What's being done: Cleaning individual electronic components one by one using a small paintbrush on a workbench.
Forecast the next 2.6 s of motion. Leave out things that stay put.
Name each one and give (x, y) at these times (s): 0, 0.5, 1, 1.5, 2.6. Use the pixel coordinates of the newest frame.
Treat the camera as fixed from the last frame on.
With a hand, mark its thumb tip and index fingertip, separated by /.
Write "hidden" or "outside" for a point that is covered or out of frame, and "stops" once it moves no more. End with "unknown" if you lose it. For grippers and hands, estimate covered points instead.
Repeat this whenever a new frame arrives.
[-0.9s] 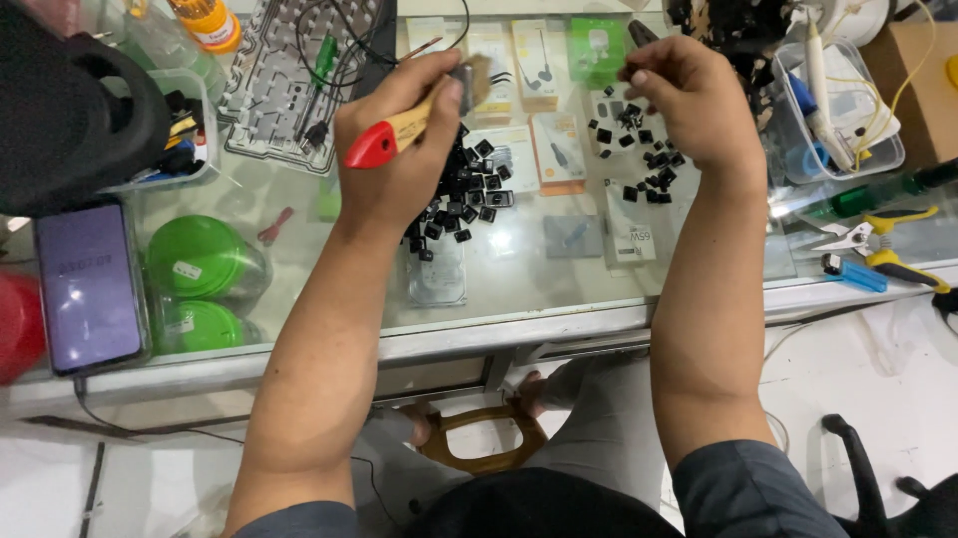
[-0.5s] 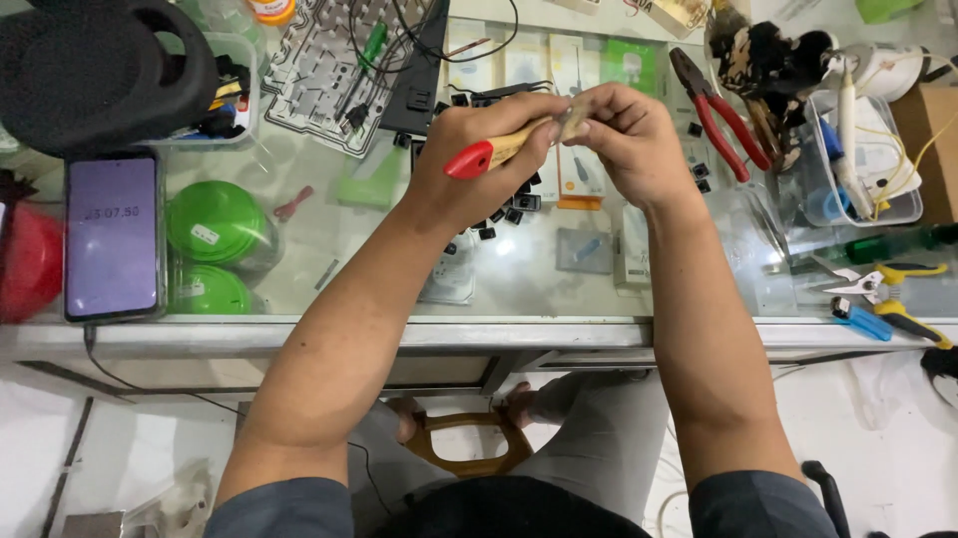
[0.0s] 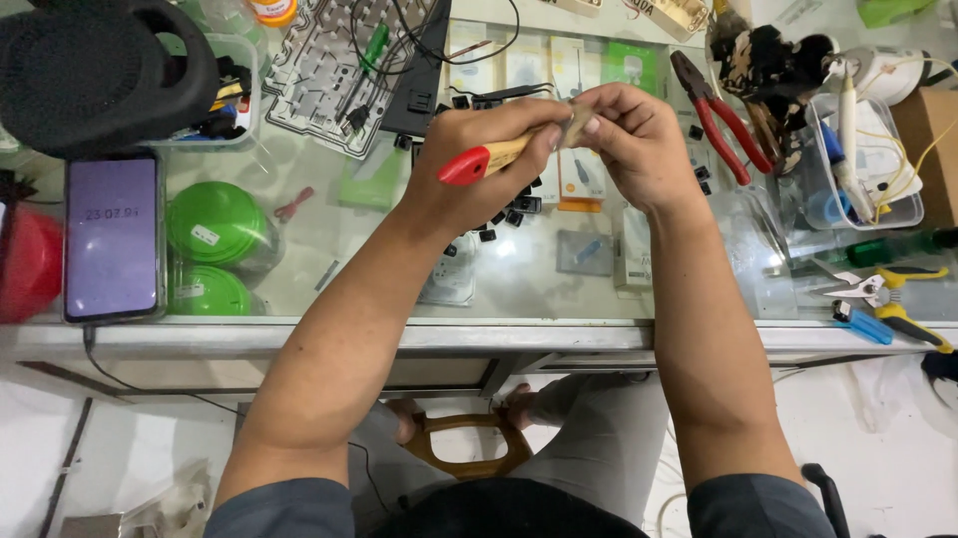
wooden paintbrush with red tip: (509, 149) (508, 147) (497, 131) (493, 127) (512, 144)
left hand: (554, 135)/(566, 115) (549, 129)/(564, 111) (530, 105)/(542, 92) (529, 100)/(540, 86) (552, 127)/(564, 106)
right hand: (584, 120)/(574, 108) (583, 118)/(575, 112) (575, 114)/(574, 107) (578, 113)/(576, 104) (581, 118)/(563, 85)

